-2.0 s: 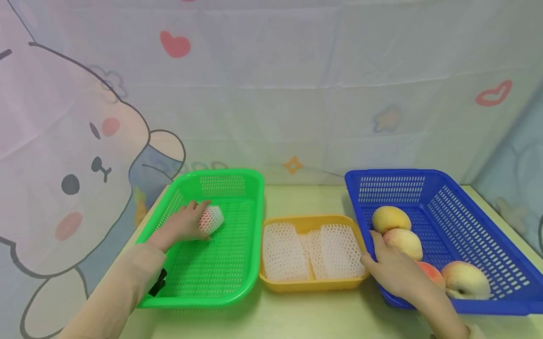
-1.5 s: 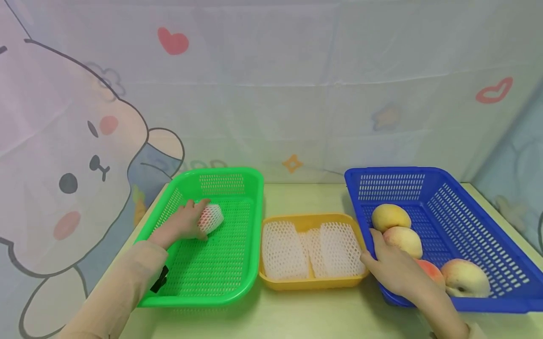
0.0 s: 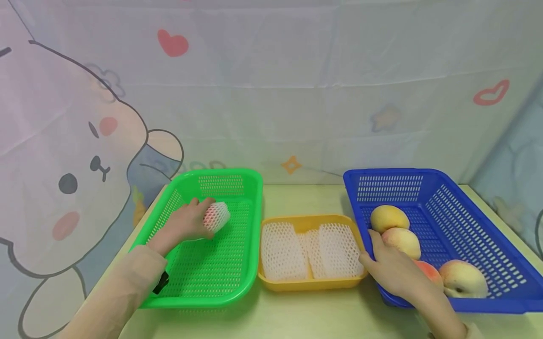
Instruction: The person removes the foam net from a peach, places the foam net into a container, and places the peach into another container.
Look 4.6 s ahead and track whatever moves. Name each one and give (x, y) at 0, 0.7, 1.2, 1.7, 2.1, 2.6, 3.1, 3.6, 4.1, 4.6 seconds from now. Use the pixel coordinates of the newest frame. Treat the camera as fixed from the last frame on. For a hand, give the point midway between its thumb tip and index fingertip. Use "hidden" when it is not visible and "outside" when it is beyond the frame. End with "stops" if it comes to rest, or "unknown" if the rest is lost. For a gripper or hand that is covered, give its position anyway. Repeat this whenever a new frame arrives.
red speckled peach: (212, 218) (216, 217) (220, 216) (221, 216) (224, 215) (234, 220) (243, 229) (252, 237) (260, 244) (269, 249)
white foam net sleeve: (217, 217) (221, 216) (225, 215) (226, 215) (230, 215) (240, 219) (248, 228) (257, 236) (265, 243) (274, 248)
left hand: (216, 215) (219, 213) (223, 212) (225, 211) (229, 211) (238, 215) (247, 223) (255, 230) (262, 237) (271, 242)

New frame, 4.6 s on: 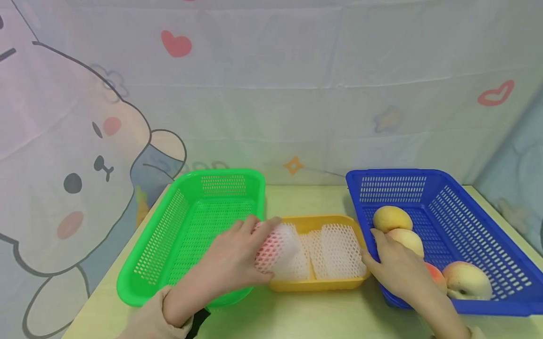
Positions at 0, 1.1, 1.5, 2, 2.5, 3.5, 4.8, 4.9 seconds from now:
red speckled peach: (271, 250) (292, 258) (296, 259) (300, 261) (304, 261) (310, 263) (316, 265) (317, 265)
white foam net sleeve: (277, 249) (297, 257) (301, 258) (305, 260) (308, 260) (313, 263) (319, 269) (320, 269)
left hand: (274, 242) (293, 251) (298, 252) (301, 253) (303, 253) (308, 256) (311, 261) (311, 261)
right hand: (358, 236) (356, 233) (351, 235) (346, 237) (338, 244) (330, 255) (323, 260) (321, 261)

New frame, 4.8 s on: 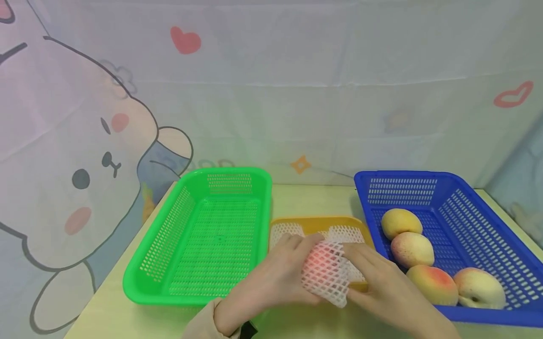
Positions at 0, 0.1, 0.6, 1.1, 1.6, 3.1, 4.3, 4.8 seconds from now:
red speckled peach: (322, 267) (323, 267) (325, 269) (328, 272) (330, 272) (337, 273) (341, 274) (344, 271)
right hand: (330, 263) (328, 263) (327, 265) (330, 269) (328, 269) (337, 273) (338, 267) (339, 265)

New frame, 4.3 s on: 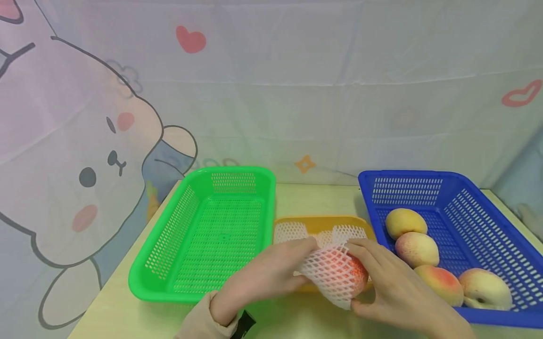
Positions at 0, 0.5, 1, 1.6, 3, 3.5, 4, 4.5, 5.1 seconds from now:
red speckled peach: (345, 273) (348, 271) (351, 268) (354, 264) (362, 259) (369, 255) (378, 248) (388, 244) (402, 240)
white foam net sleeve: (330, 274) (330, 272) (331, 269) (333, 265) (331, 258) (328, 251) (327, 243) (328, 238) (331, 239)
left hand: (312, 264) (311, 263) (310, 262) (310, 263) (305, 256) (299, 249) (306, 240) (314, 226) (322, 233)
right hand: (342, 267) (343, 265) (344, 262) (347, 260) (351, 256) (356, 248) (366, 244) (377, 239) (392, 239)

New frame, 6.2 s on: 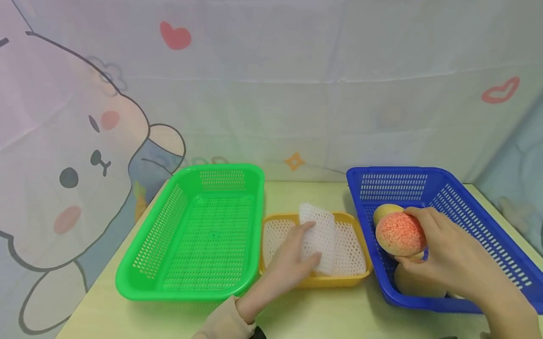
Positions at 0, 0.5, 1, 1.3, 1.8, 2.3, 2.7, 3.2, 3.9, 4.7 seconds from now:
red speckled peach: (401, 234) (399, 237) (405, 237) (411, 238) (427, 236) (444, 234) (450, 235) (449, 234) (444, 239) (441, 246)
white foam net sleeve: (317, 238) (317, 241) (314, 243) (312, 244) stops
left hand: (313, 232) (312, 241) (311, 244) (310, 246) (309, 250) stops
right hand: (392, 233) (390, 237) (395, 236) (401, 237) (413, 235) (429, 233) (436, 232) (435, 232) (430, 235) (429, 237)

